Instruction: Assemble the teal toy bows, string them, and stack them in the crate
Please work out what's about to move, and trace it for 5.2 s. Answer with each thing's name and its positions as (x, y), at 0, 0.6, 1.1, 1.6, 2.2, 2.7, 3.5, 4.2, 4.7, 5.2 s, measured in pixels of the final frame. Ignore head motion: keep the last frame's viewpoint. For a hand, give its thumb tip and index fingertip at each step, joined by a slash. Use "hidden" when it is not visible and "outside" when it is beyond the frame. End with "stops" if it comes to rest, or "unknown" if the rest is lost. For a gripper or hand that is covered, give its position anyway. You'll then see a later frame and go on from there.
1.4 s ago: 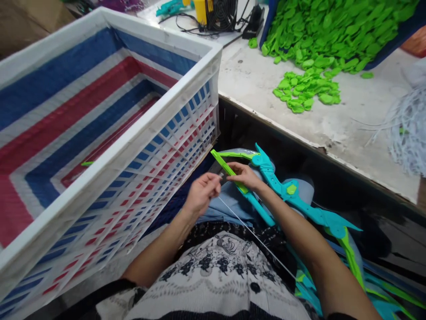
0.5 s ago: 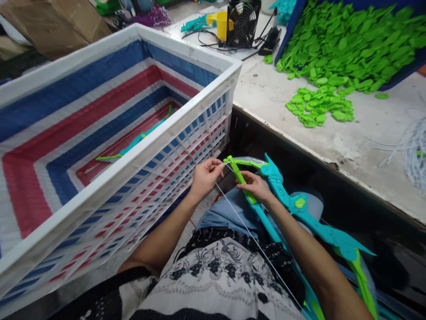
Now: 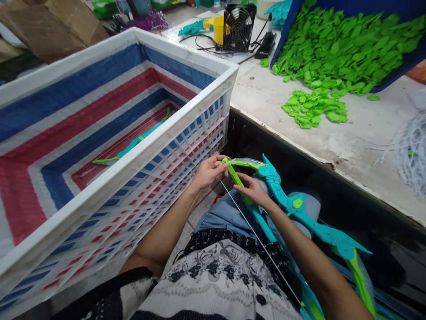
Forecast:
teal and green toy bow: (274, 242) (271, 236) (274, 233) (273, 233) (276, 237) (281, 238) (275, 239) (280, 246) (277, 235) (274, 237)
white bowstring: (258, 238) (256, 239) (257, 234) (259, 229) (273, 237) (272, 237) (243, 224) (242, 239) (292, 208) (285, 217)
left hand: (232, 164)/(230, 160) (234, 164)/(230, 162) (235, 146)/(237, 150) (229, 151)/(226, 154) (230, 147)/(227, 149) (239, 152)/(235, 155) (226, 170)/(229, 172) (254, 235)/(263, 235) (265, 228)/(268, 218) (263, 231)/(267, 223)
right hand: (234, 186)/(233, 173) (237, 154)/(239, 159) (232, 161)/(230, 164) (230, 155)/(228, 158) (232, 151)/(227, 148) (240, 151)/(236, 154) (231, 164)/(229, 167) (282, 207)/(292, 195) (298, 200)/(286, 193) (288, 206)/(275, 196)

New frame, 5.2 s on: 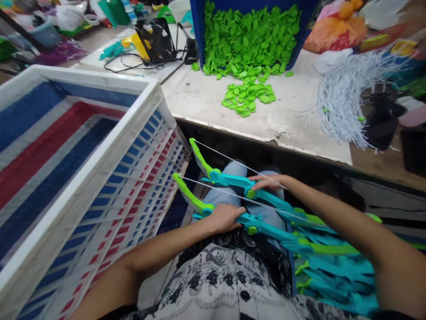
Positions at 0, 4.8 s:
left hand: (242, 224)/(244, 214) (355, 262)/(346, 264)
right hand: (253, 192)/(243, 186) (352, 262)/(349, 265)

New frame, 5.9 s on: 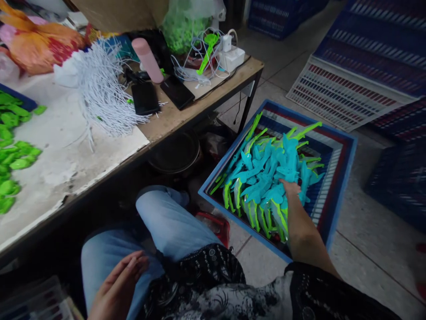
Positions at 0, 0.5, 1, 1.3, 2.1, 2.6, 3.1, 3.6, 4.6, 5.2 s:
teal and green toy bow: hidden hidden (128, 202) (85, 280) (113, 245) (89, 257) (89, 257) (89, 257) (100, 253) (105, 247)
bunch of teal toy bows: hidden (277, 166) (182, 188) (133, 244) (160, 285) (158, 284) (153, 284) stops
small green plastic cap: hidden hidden hidden hidden hidden hidden outside outside (106, 243) (112, 240)
left hand: (140, 261)/(140, 253) (154, 259)/(154, 251) (81, 298)/(74, 205) (115, 288)/(110, 247) outside/(132, 284) outside (18, 198)/(30, 190) outside (102, 234)/(107, 236) (106, 235)/(106, 231)

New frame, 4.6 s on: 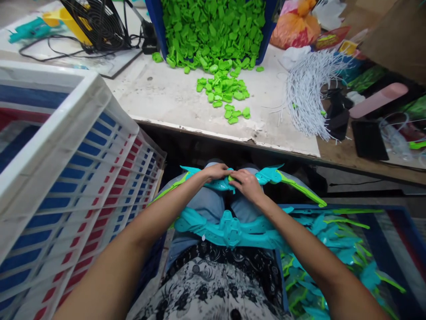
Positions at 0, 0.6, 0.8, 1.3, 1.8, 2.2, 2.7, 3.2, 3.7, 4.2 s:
teal and green toy bow: (228, 181) (231, 181) (233, 180) (240, 180) (242, 181) (243, 180) (244, 180) (243, 181) (243, 181) (247, 182)
small green plastic cap: hidden hidden hidden (247, 112) (258, 122) (269, 131) (265, 139) (243, 182) (242, 186) hidden
left hand: (235, 172)/(231, 174) (234, 174)/(231, 171) (233, 191)/(237, 177) (241, 187)/(242, 180) (244, 179)/(241, 176) (245, 178)/(241, 177) (245, 177)/(243, 177) (245, 175)/(244, 177) (247, 181)/(243, 177) (241, 195)/(249, 177)
right hand: (229, 183)/(228, 177) (232, 179)/(233, 169) (247, 140)/(244, 138) (244, 113)/(241, 109) (269, 121)/(266, 123) (269, 132)/(265, 127) (263, 144)/(261, 139) (245, 186)/(241, 182) (241, 185)/(245, 169) (259, 189)/(260, 175)

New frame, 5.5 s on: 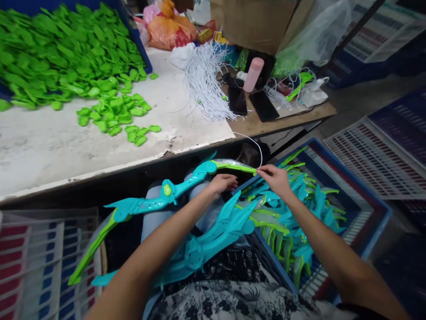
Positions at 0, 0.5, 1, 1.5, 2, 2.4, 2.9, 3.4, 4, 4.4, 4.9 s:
teal and green toy bow: (167, 192) (169, 192) (169, 190) (171, 192) (172, 192) (179, 188) (178, 190) (167, 196) (143, 220) (147, 221) (138, 227)
white bowstring: (256, 145) (249, 151) (239, 174) (180, 222) (170, 239) (157, 218) (161, 213) (159, 212) (132, 239) (118, 239) (146, 236)
left hand: (237, 179)/(238, 179) (249, 179)/(254, 177) (218, 177)/(217, 180) (97, 252)/(102, 244) (100, 249)/(112, 247) (39, 228)/(52, 227) (43, 216)/(56, 215) (40, 210)/(45, 208) (20, 254)/(43, 237) (58, 247)/(62, 242) (15, 256)/(37, 250)
right hand: (258, 170)/(257, 171) (257, 174)/(254, 174) (256, 176)/(257, 163) (235, 175)/(233, 164) (168, 199)/(157, 194) (174, 195)/(167, 188) (174, 196)/(166, 190) (174, 197)/(164, 191) (45, 232)/(46, 227) (37, 218)/(50, 216) (22, 277)/(32, 276)

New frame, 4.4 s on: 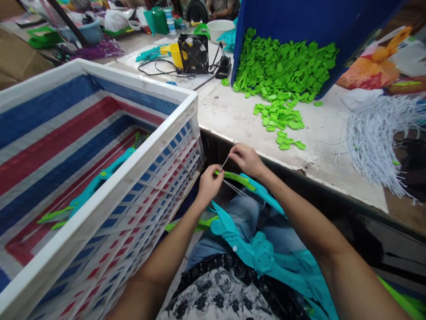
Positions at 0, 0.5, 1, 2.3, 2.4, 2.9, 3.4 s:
teal and green toy bow: (278, 206) (288, 209) (289, 210) (291, 211) (293, 212) (298, 208) (277, 160)
small green plastic cap: hidden hidden hidden (293, 208) (295, 208) (286, 191) (274, 167)
white bowstring: (250, 197) (292, 220) (296, 223) (318, 255) (318, 256) (291, 188) (256, 97)
left hand: (223, 172)/(224, 171) (220, 163)/(220, 167) (221, 163)/(220, 163) (228, 171)/(230, 172) (228, 171)/(230, 172) (258, 175)/(261, 169) (252, 142)/(280, 128)
right hand: (232, 152)/(234, 155) (220, 176)/(220, 179) (225, 164)/(223, 165) (230, 168)/(227, 170) (232, 168)/(229, 171) (295, 214)/(292, 201) unknown

